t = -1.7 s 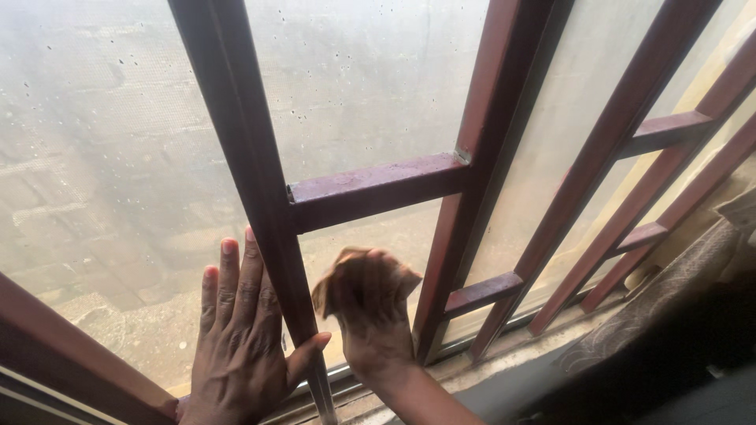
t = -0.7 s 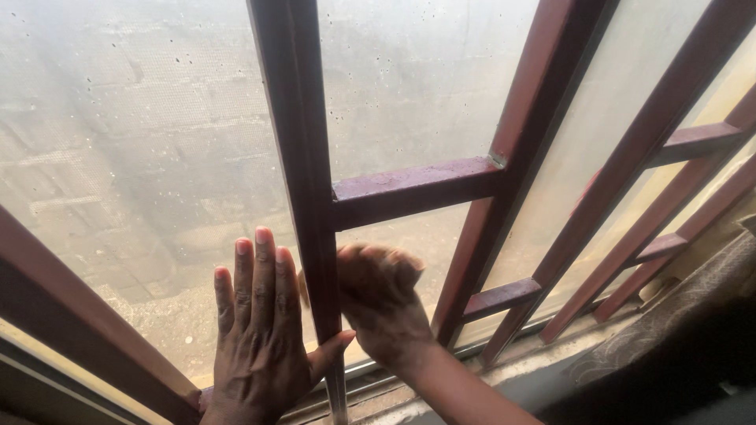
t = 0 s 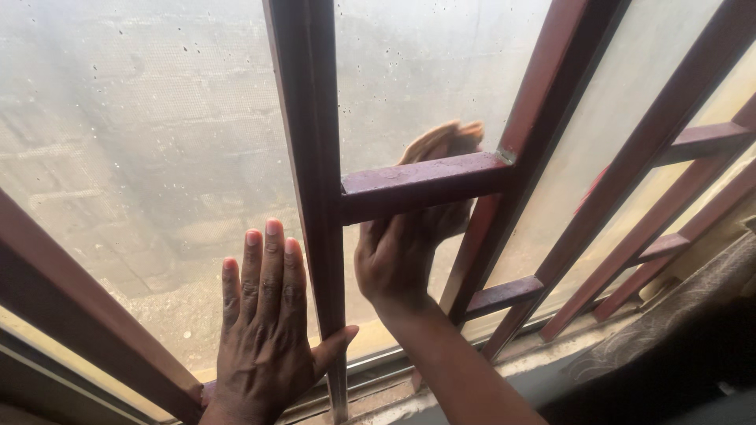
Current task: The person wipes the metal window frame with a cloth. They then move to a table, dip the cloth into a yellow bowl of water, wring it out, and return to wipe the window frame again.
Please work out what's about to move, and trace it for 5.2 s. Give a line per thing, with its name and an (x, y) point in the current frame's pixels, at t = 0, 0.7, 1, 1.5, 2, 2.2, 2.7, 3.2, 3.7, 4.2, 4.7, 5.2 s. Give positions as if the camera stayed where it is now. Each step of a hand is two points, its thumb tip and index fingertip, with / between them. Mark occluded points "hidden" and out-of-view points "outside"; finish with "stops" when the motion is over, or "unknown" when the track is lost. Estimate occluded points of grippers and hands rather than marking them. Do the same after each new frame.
tan cleaning cloth with orange trim: (442, 165) (442, 149) (397, 190) (436, 247) (327, 237) (418, 244) (344, 262) (359, 261) (323, 273) (277, 265) (320, 296) (342, 286)
left hand: (357, 335)/(284, 245) (355, 336)/(286, 247) (354, 337)/(284, 246) (359, 339)/(289, 245) (359, 340)/(286, 247) (365, 340)/(293, 246) (338, 312)/(310, 271) (366, 279)/(335, 262) (372, 282)/(307, 252) (333, 269)/(276, 256) (359, 288)/(316, 291) (350, 274)/(346, 271)
right hand: (362, 220)/(395, 181) (375, 204)/(400, 166) (361, 223)/(360, 188) (393, 250)/(412, 232) (336, 269)/(314, 239) (374, 264)/(360, 228) (358, 275)/(311, 264) (402, 261)/(382, 257) (426, 234)/(384, 240) (395, 288)/(395, 312) (424, 279)/(403, 301) (401, 287)/(394, 307)

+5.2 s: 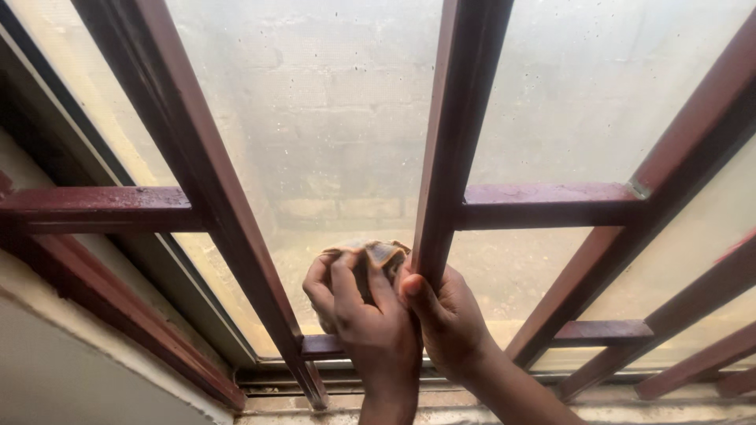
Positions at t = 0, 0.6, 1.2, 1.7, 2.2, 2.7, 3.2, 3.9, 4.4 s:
tan cleaning cloth with orange trim: (364, 269) (329, 184) (322, 151) (326, 164) (350, 217) (369, 192) (346, 82) (353, 176) (322, 165)
left hand: (373, 260)/(371, 256) (390, 193)/(352, 158) (388, 170)/(380, 128) (398, 185)/(405, 135) (394, 243)/(420, 210) (438, 173)/(434, 175) (423, 120)/(426, 53) (417, 179)/(410, 119) (404, 177)/(347, 106)
right hand: (417, 280)/(412, 299) (419, 279)/(406, 299) (470, 178)/(482, 176) (459, 174)/(445, 192) (461, 179)/(467, 214) (464, 166)/(466, 211) (466, 162)/(469, 204) (466, 173)/(470, 212) (480, 175)/(475, 200)

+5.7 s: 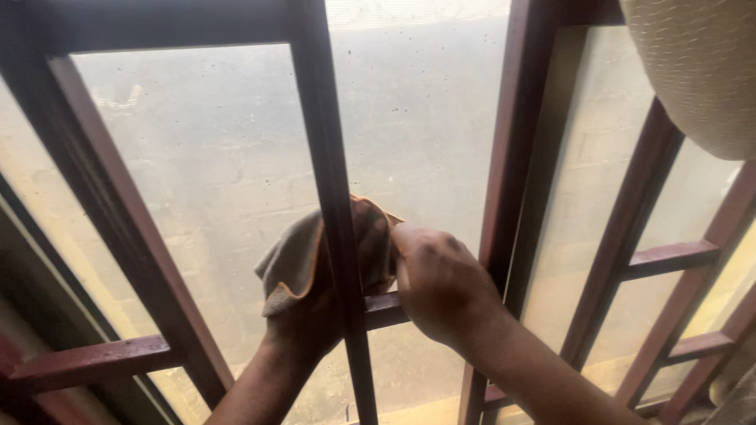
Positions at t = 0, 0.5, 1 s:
tan cleaning cloth with orange trim: (328, 254) (292, 265) (294, 267)
left hand: (373, 239)/(359, 194) (359, 271)/(324, 220) (365, 275)/(295, 221)
right hand: (410, 244)/(397, 255) (409, 264)/(404, 258) (391, 262)/(375, 230)

